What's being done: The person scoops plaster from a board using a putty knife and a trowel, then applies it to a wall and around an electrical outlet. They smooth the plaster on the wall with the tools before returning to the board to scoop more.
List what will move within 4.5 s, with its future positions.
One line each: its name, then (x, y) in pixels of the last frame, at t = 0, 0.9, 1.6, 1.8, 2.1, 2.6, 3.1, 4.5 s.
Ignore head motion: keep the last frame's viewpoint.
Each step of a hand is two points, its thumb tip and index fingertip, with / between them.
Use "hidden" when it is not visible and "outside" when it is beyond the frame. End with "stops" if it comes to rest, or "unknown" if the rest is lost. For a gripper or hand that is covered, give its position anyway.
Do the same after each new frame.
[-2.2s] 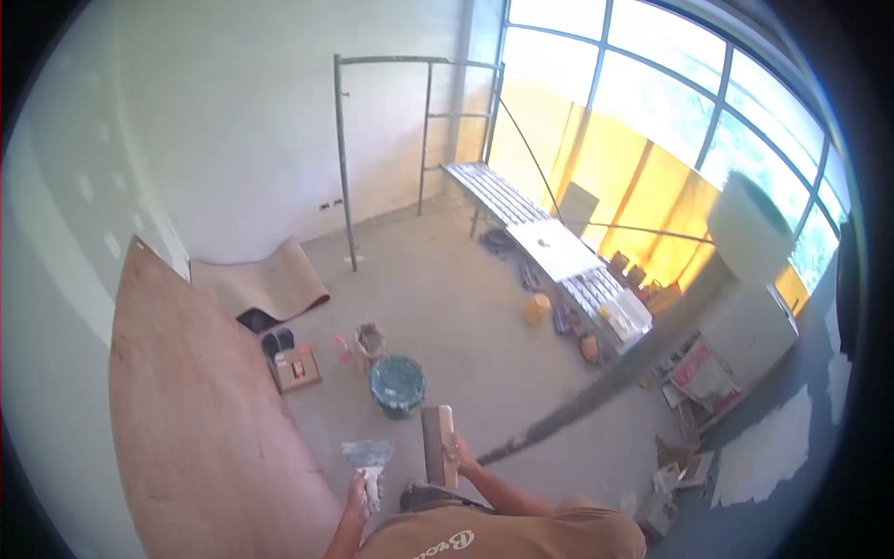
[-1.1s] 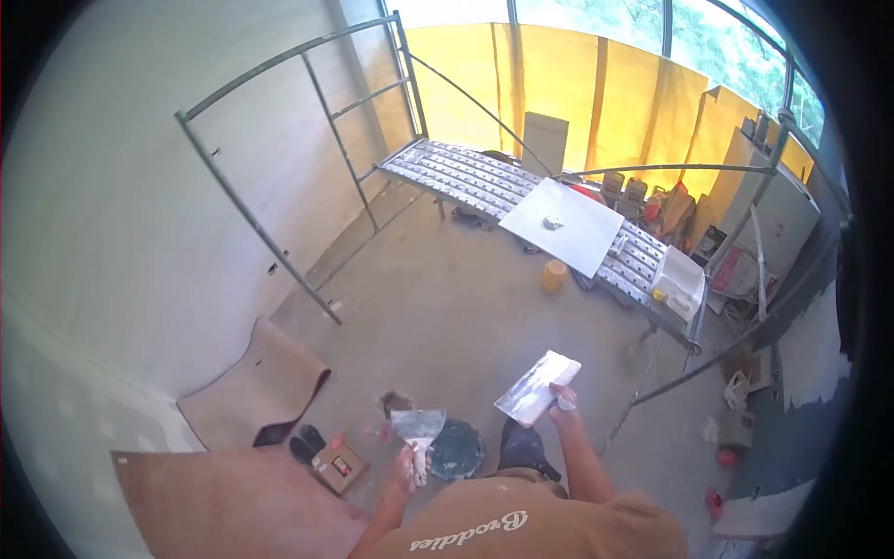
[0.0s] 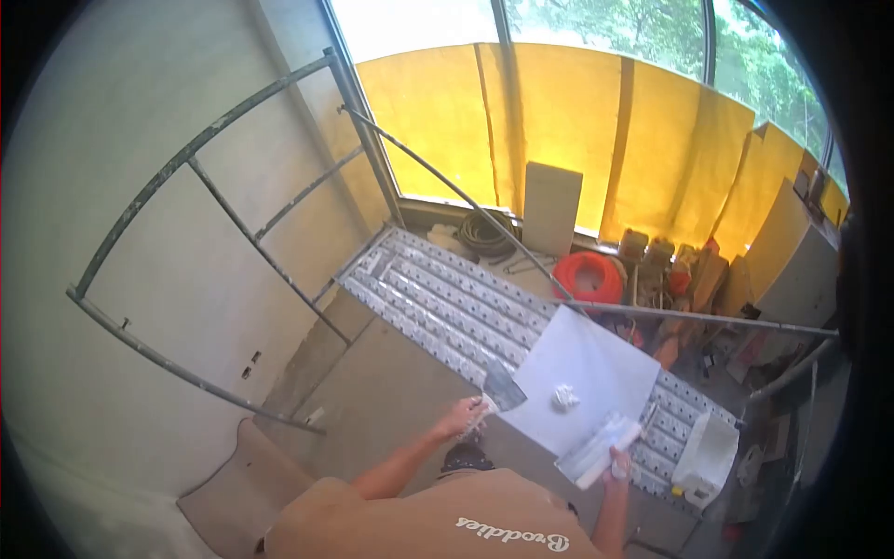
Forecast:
putty knife with plaster-covered handle: (497, 394) (504, 360) (501, 377) (507, 378) (523, 376) (571, 365) (587, 374) (583, 384)
wide trowel with wooden grip: (598, 450) (614, 449) (579, 397) (566, 379) (598, 389) (616, 396) (598, 411) (572, 403)
lump of white plaster: (564, 398) (564, 398) (564, 398) (564, 398) (564, 398) hidden hidden (590, 390)
left hand: (486, 403)/(487, 405) (487, 367)/(488, 374) (489, 380)/(488, 387) (495, 379)/(493, 386) (506, 372)/(509, 380) (552, 360)/(565, 363) (559, 357)/(586, 363) (551, 365)/(570, 367)
right hand: (611, 445)/(616, 431) (626, 444)/(637, 439) (581, 393)/(592, 384) (567, 396)/(575, 386) (606, 389)/(620, 383) (623, 417)/(624, 391) (619, 421)/(626, 410) (583, 416)/(586, 405)

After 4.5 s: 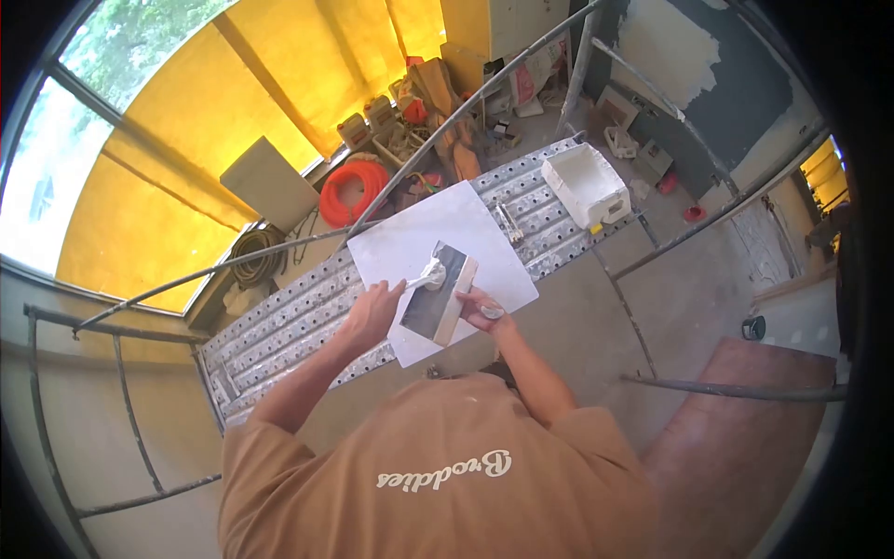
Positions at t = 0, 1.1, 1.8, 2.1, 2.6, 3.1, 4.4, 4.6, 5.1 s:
putty knife with plaster-covered handle: (423, 279) (377, 287) (422, 283) (372, 306) (436, 260) (460, 242) (602, 367) (617, 383) (574, 427)
wide trowel with wooden grip: (439, 293) (484, 270) (466, 283) (491, 274) (527, 291) (483, 264) (544, 340) (543, 335) (528, 275)
lump of white plaster: (434, 274) (470, 250) (452, 257) (488, 253) (523, 273) (492, 240) (559, 329) (556, 327) (545, 277)
left hand: (384, 302)/(399, 283) (348, 268)/(370, 256) (406, 286)/(418, 288) (363, 312)/(354, 328) (422, 265)/(425, 279) (436, 260)/(449, 233) (502, 317)/(534, 334) (514, 314)/(545, 326) (498, 264)/(524, 257)
right hand: (458, 291)/(449, 280) (505, 256)/(488, 241) (485, 269)/(464, 251) (512, 266)/(500, 248) (546, 284)/(537, 268) (512, 258)/(500, 244) (504, 351)/(518, 336) (578, 405)/(602, 395) (565, 457)/(569, 437)

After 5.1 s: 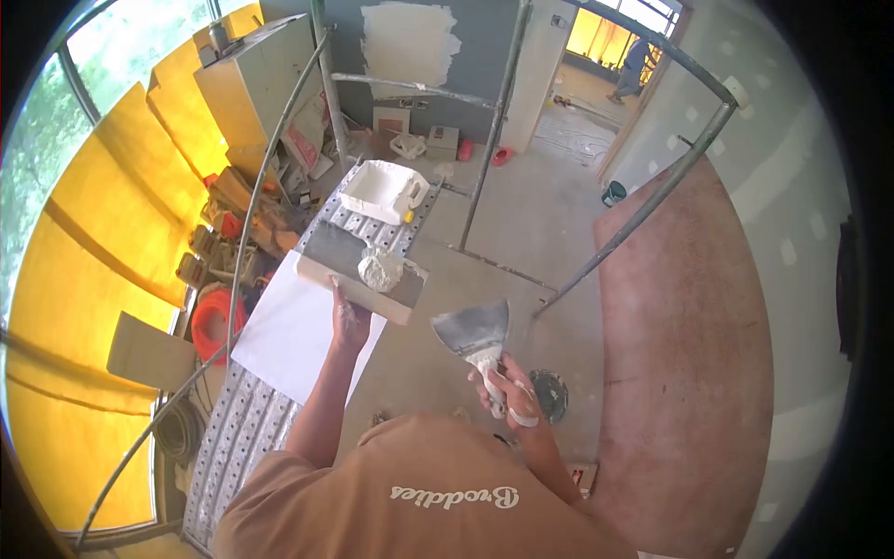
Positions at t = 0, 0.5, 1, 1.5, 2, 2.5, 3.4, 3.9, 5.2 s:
putty knife with plaster-covered handle: (478, 342) (440, 326) (450, 306) (462, 336) (465, 302) (505, 342) (519, 315) (469, 299) (468, 302)
wide trowel with wooden grip: (362, 271) (397, 306) (412, 311) (391, 276) (422, 314) (402, 291) (404, 303) (430, 324) (426, 328)
lump of white plaster: (380, 267) (418, 305) (419, 283) (407, 253) (437, 275) (415, 271) (415, 281) (448, 278) (445, 279)
left hand: (333, 277)/(352, 262) (379, 297)/(394, 307) (374, 285)/(407, 282) (352, 265)/(382, 256) (379, 284)/(412, 282) (360, 273)/(385, 265) (367, 279)/(398, 273) (401, 307)/(417, 298) (388, 302)/(415, 303)
right hand: (491, 367)/(484, 354) (455, 347)/(446, 346) (489, 336)/(467, 313) (484, 358)/(474, 356) (483, 326)/(479, 298) (525, 365)/(516, 359) (523, 351)/(533, 327) (484, 330)/(472, 325) (490, 340)/(487, 309)

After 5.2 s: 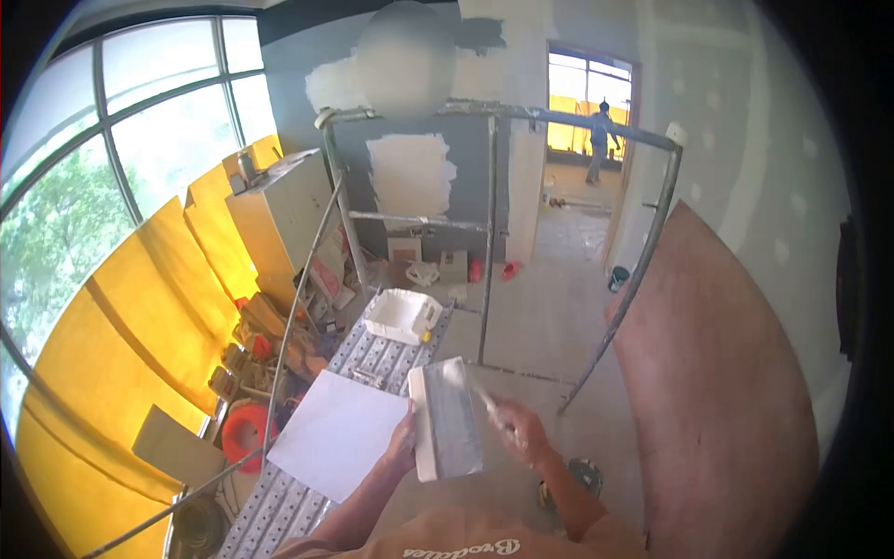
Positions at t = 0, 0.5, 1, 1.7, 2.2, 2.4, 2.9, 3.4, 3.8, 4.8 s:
putty knife with plaster-covered handle: (475, 389) (507, 416) (471, 377) (501, 425) (474, 384) (456, 409) (493, 423) (485, 399) (522, 410) (474, 410)
wide trowel with wooden grip: (446, 419) (401, 393) (442, 425) (403, 398) (437, 422) (437, 419) (418, 395) (450, 418) (427, 399) (447, 405)
lump of white plaster: (454, 373) (411, 379) (449, 365) (410, 377) (454, 371) (442, 390) (427, 374) (462, 373) (436, 382) (455, 384)
left hand: (412, 400)/(435, 401) (369, 383)/(387, 374) (406, 405)/(426, 403) (369, 390)/(390, 381) (404, 402)/(430, 402) (402, 395)/(429, 396) (382, 383)/(403, 377) (417, 395)/(440, 397) (391, 379)/(415, 377) (418, 383)/(440, 385)
right hand: (497, 417)/(490, 391) (520, 440)/(512, 431) (485, 412)/(476, 399) (518, 449)/(508, 443) (485, 423)/(484, 396) (498, 444)/(478, 415) (518, 443)/(508, 437) (501, 423)/(494, 394) (533, 445)/(532, 421) (515, 444)/(494, 417)

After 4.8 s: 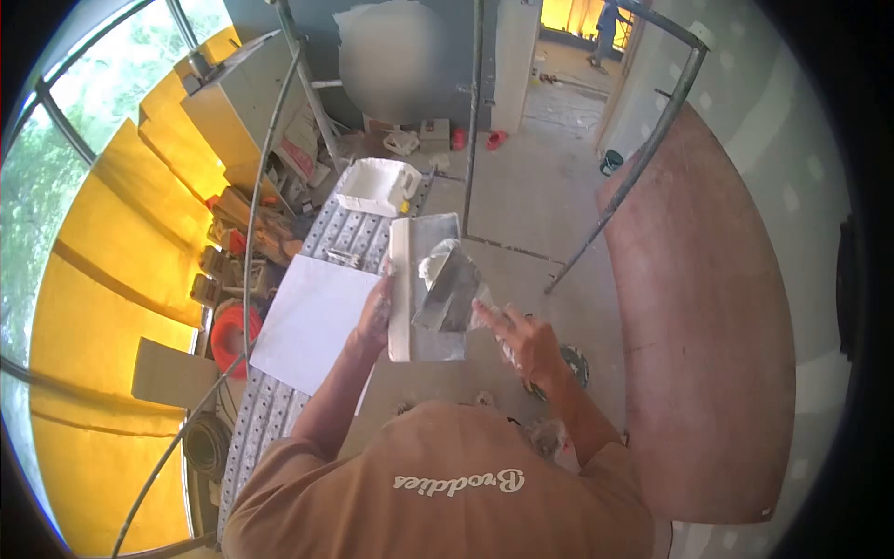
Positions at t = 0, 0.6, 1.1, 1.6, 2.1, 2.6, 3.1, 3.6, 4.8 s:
putty knife with plaster-covered handle: (458, 295) (573, 323) (515, 295) (599, 275) (610, 209) (653, 197) (692, 205) (714, 197) (642, 209)
wide trowel with wooden grip: (426, 288) (390, 286) (482, 298) (529, 215) (583, 169) (624, 194) (663, 207) (700, 201) (601, 188)
lump of white plaster: (434, 263) (393, 266) (483, 283) (541, 208) (597, 170) (643, 190) (682, 200) hidden (602, 177)
left hand: (391, 263)/(417, 264) (354, 272)/(380, 267) (449, 275)/(472, 279) (505, 196)/(517, 199) (566, 152)/(574, 162) (608, 181)/(613, 195) (655, 195)/(657, 205) (694, 180)/(696, 192) (595, 183)/(592, 180)
right hand: (506, 336)/(481, 304) (567, 338)/(566, 330) (543, 322)/(538, 297) (610, 294)/(599, 288) (617, 229)/(609, 225) (657, 213)/(650, 210) (695, 217)/(688, 214) (723, 224)/(722, 199) (647, 217)/(643, 214)

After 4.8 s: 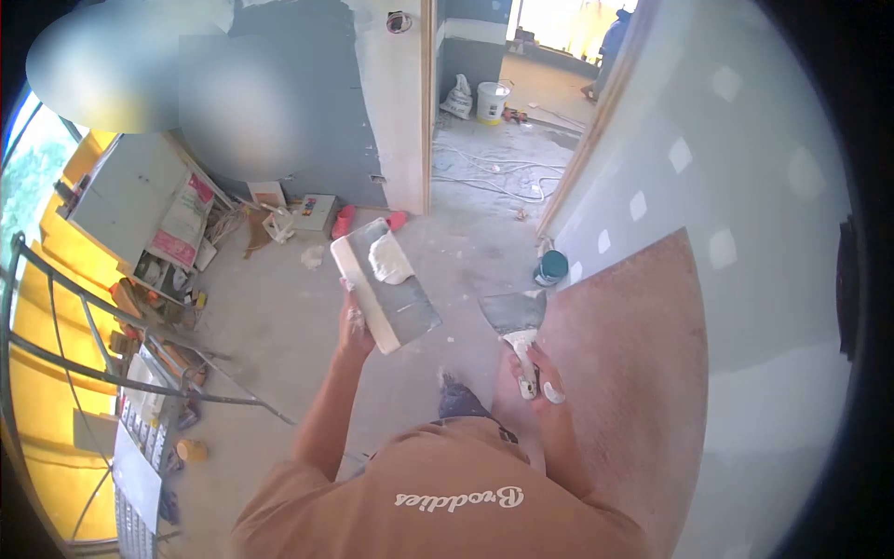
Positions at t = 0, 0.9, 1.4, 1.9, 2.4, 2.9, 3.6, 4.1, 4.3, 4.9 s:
putty knife with plaster-covered handle: (517, 326) (359, 283) (363, 287) (401, 272) (436, 258) (479, 262) (452, 275) (465, 263) (463, 270) (389, 314)
wide trowel with wooden grip: (386, 285) (321, 271) (335, 270) (337, 268) (330, 276) (334, 277) (336, 285) (339, 282) (340, 281) (374, 269)
lump of white plaster: (390, 259) (329, 255) (347, 261) (344, 261) (333, 266) (338, 269) (340, 277) (345, 277) (349, 272) (392, 270)
left hand: (346, 280)/(369, 270) (301, 274)/(314, 267) (312, 261)/(327, 257) (315, 253)/(333, 256) (309, 262)/(328, 260) (312, 262)/(332, 262) (315, 270)/(334, 271) (318, 265)/(340, 270) (320, 261)/(339, 267) (354, 263)/(367, 266)
right hand: (530, 345)/(520, 338) (379, 293)/(374, 294) (378, 299)/(371, 288) (407, 287)/(408, 276) (439, 261)/(440, 258) (490, 264)/(487, 261) (460, 272)/(457, 271) (479, 261)/(472, 258) (471, 284)/(474, 276) (394, 338)/(395, 321)

